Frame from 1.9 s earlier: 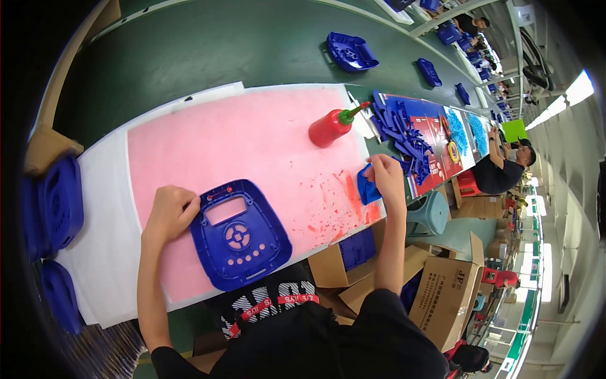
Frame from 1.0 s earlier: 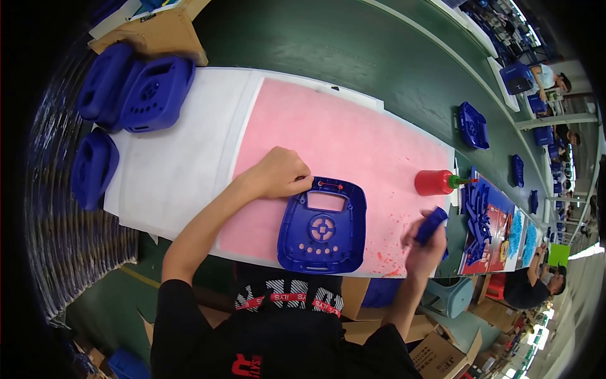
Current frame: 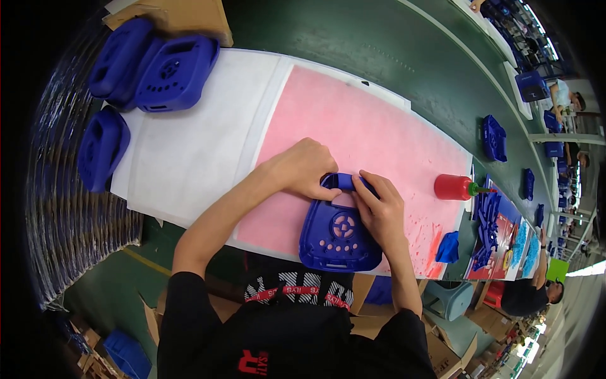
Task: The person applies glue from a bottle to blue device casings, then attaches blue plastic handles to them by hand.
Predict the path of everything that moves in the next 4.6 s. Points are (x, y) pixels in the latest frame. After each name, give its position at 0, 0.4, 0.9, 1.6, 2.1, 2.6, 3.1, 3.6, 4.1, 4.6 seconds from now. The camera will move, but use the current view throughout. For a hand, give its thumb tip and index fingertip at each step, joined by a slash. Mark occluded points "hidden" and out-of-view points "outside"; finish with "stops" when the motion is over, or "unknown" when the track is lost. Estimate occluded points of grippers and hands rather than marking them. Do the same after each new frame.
blue device casing: (341, 226) (340, 227) (338, 229) (367, 124) (399, 40) stops
blue device casing: (176, 73) (176, 73) (176, 73) (176, 73) (176, 73) (172, 84) (255, 98) (329, 184) (342, 203) (352, 124)
blue device casing: hidden hidden hidden hidden hidden hidden (308, 73) (343, 206) (348, 225) (321, 211)
blue plastic handle: (345, 182) (343, 181) (342, 184) (398, 127) hidden hidden hidden hidden hidden hidden
left hand: (331, 192)/(316, 177) (337, 192)/(317, 177) (336, 192)/(317, 179) (302, 95)/(300, 109) (308, 106)/(300, 108) (306, 122)/(298, 118) (287, 114)/(281, 114) (287, 102)/(277, 108) (292, 97)/(284, 104) (304, 105)/(307, 82)
right hand: (359, 195)/(356, 178) (362, 197)/(355, 176) (364, 202)/(355, 178) (393, 135)/(396, 136) (241, 74)/(222, 52) (198, 63)/(199, 58) (276, 155)/(282, 121) (302, 243)/(317, 220) (324, 255)/(321, 222) (371, 87)/(371, 76)

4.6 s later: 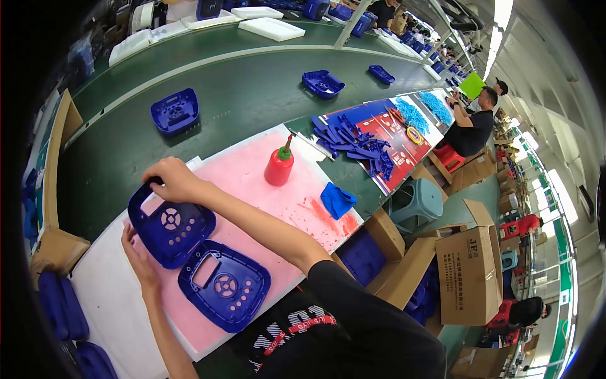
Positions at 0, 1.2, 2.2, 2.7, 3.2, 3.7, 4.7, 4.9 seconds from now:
blue device casing: (171, 221) (194, 204) stops
blue device casing: (224, 285) (236, 278) (248, 272) stops
red glue bottle with green nozzle: (279, 166) (279, 166) (249, 204) (236, 222) (228, 226) (220, 226) (225, 220) (229, 220)
left hand: (142, 241)/(135, 224) (207, 253)/(205, 236) (208, 263)/(200, 242) stops
right hand: (155, 189)/(148, 183) (302, 172)/(275, 174) (251, 209)/(257, 172) (226, 235)/(240, 190) (220, 244)/(224, 195) (214, 255)/(211, 204) (215, 242)/(210, 217) (217, 243)/(214, 211)

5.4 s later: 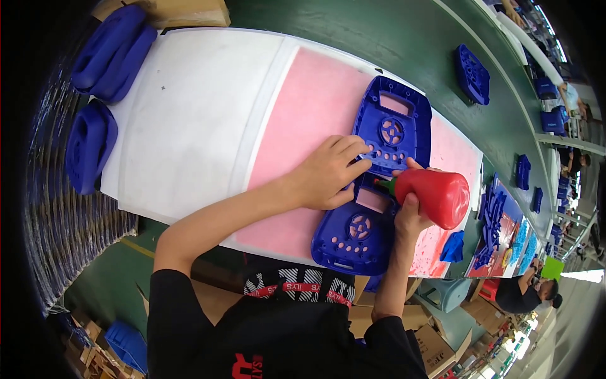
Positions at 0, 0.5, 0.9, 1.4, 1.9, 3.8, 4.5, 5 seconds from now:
red glue bottle with green nozzle: (430, 196) (432, 199) (433, 200) (442, 205) (454, 217) (437, 207) (445, 210) (448, 212)
right hand: (406, 196)/(426, 165) (409, 199)/(431, 167) (411, 200)/(432, 168) (426, 209)/(445, 170) (443, 221)/(462, 188) (417, 200)/(438, 177) (429, 207)/(447, 181) (435, 211)/(452, 185)

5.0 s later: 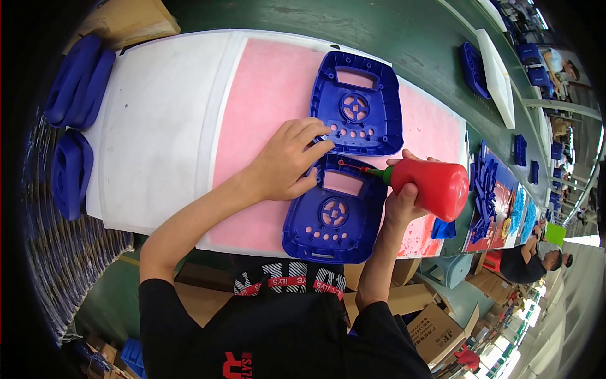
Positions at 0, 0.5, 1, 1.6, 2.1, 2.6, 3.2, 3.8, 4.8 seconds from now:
red glue bottle with green nozzle: (428, 187) (432, 188) (429, 192) (414, 196) (424, 198) (446, 199) (453, 196) (445, 199) (445, 199)
right hand: (409, 187)/(430, 156) (414, 188)/(438, 158) (410, 193)/(435, 160) (390, 189)/(418, 170) (428, 195)/(424, 183) (464, 203)/(445, 181) (462, 197)/(458, 181) (456, 234)/(450, 228) (456, 224)/(462, 216)

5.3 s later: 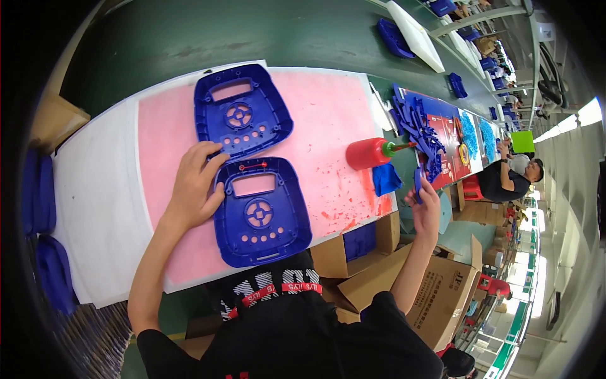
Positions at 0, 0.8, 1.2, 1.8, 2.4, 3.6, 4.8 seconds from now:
blue device casing: (261, 212) (262, 217) (262, 217) (262, 213) (263, 222) (262, 226) (268, 36)
blue plastic handle: (419, 184) (239, 192) (241, 190) (267, 162) (250, 176) (245, 183) (292, 50)
left hand: (218, 185)/(223, 157) (222, 197)/(208, 173) (230, 199)/(231, 184) (229, 192)/(232, 179) (228, 194)/(231, 174) (233, 194)/(240, 181) (190, 162)/(184, 141)
right hand: (422, 188)/(417, 176) (221, 204)/(229, 192) (261, 201)/(250, 180) (287, 171)/(286, 153) (276, 178)/(274, 160) (273, 188)/(266, 174) (282, 69)/(276, 64)

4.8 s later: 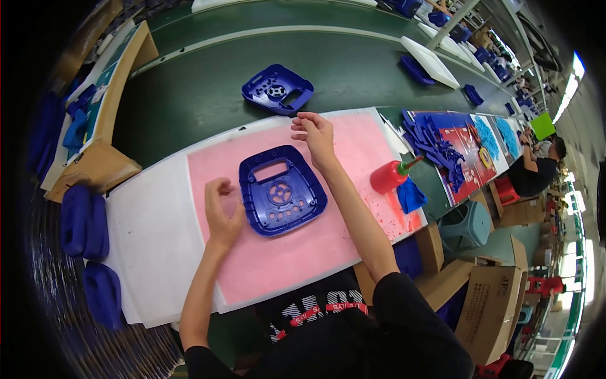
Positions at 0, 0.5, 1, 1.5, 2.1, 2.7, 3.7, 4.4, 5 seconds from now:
blue device casing: (281, 190) (281, 210) (301, 234) (307, 234) (308, 235) (306, 236) (299, 241) stops
red glue bottle with green nozzle: (389, 176) (389, 176) (388, 163) (336, 170) (316, 178) (302, 180) (282, 179) (293, 180) (302, 174)
left hand: (238, 202)/(232, 185) (247, 215)/(245, 177) (261, 215)/(263, 195) (270, 218)/(262, 213) (272, 218)/(263, 212) (269, 221)/(262, 213) (260, 219)/(258, 209) stops
right hand: (303, 117)/(297, 114) (404, 185)/(370, 171) (404, 163)/(379, 151) (332, 176)/(334, 143) (303, 182)/(315, 149) (286, 192)/(297, 150) (305, 150)/(265, 165) (321, 151)/(277, 164) (330, 145)/(284, 156)

